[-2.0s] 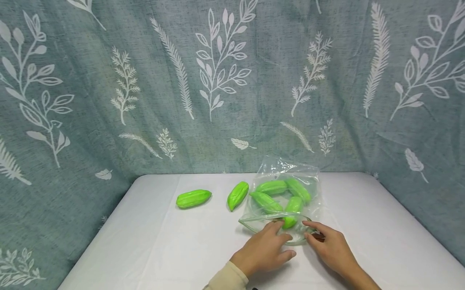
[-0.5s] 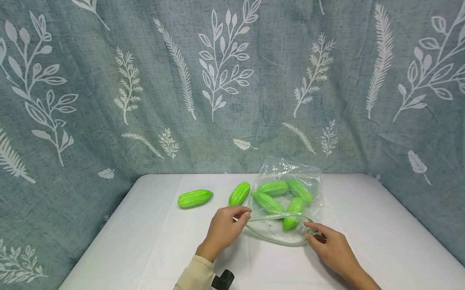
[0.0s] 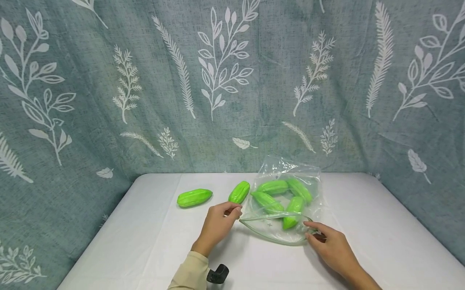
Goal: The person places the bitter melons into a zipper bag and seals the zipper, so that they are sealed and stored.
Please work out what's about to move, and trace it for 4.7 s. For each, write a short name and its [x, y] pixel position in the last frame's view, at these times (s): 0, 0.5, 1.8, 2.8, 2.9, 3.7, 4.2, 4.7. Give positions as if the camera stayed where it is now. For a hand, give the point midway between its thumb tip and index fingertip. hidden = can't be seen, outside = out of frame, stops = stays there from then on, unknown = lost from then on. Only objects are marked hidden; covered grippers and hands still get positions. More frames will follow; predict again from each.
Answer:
left hand: [246, 206] [238, 203] [236, 197] [239, 197] [240, 197] [242, 195] stops

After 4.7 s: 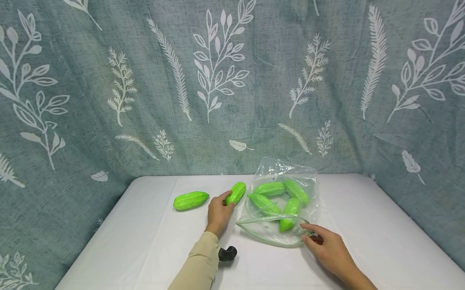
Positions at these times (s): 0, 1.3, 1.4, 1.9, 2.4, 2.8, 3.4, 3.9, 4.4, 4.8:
green bitter melon: [235, 195] [230, 196] [229, 197] [229, 198] [228, 200] [228, 201] [232, 205] [233, 205] [237, 207] [242, 209]
left hand: [238, 195] [233, 194] [232, 195] [233, 196] [231, 198] [231, 199] [232, 201] [235, 204] [239, 206] [243, 207]

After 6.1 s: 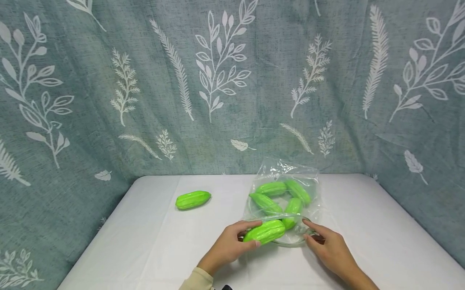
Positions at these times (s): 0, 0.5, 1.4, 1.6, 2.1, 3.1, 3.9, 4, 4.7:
green bitter melon: [264, 233] [267, 237] [268, 236] [269, 236] [271, 238] [273, 237] [274, 236] [275, 236] [277, 233]
left hand: [266, 229] [268, 234] [268, 234] [269, 234] [272, 236] [277, 237] stops

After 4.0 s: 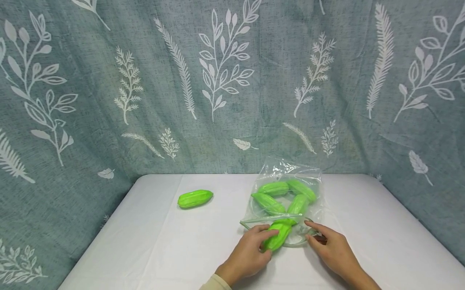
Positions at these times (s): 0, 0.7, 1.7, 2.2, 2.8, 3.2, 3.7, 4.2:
green bitter melon: [278, 235] [279, 233] [280, 233] [280, 233] [283, 231] [285, 228] [286, 226] [287, 223]
left hand: [279, 237] [280, 236] [278, 238] [280, 244] [285, 246] [287, 244] [289, 242] [291, 241]

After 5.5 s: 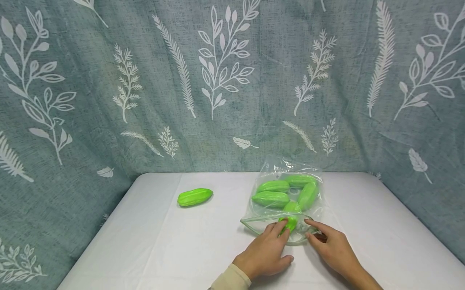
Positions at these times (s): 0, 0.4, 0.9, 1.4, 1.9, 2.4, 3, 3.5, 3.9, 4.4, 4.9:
green bitter melon: [290, 217] [290, 217] [291, 215] [290, 216] [290, 214] [291, 210] stops
left hand: [295, 238] [296, 237] [297, 236] [296, 245] [297, 252] [297, 246] [299, 241] [290, 243] [269, 226] [246, 210] [226, 207]

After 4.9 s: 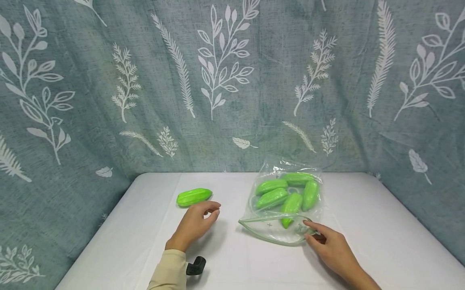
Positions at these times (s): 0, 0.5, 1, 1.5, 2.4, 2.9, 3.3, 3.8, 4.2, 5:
left hand: [226, 207] [215, 205] [209, 203] [205, 200] [197, 195] stops

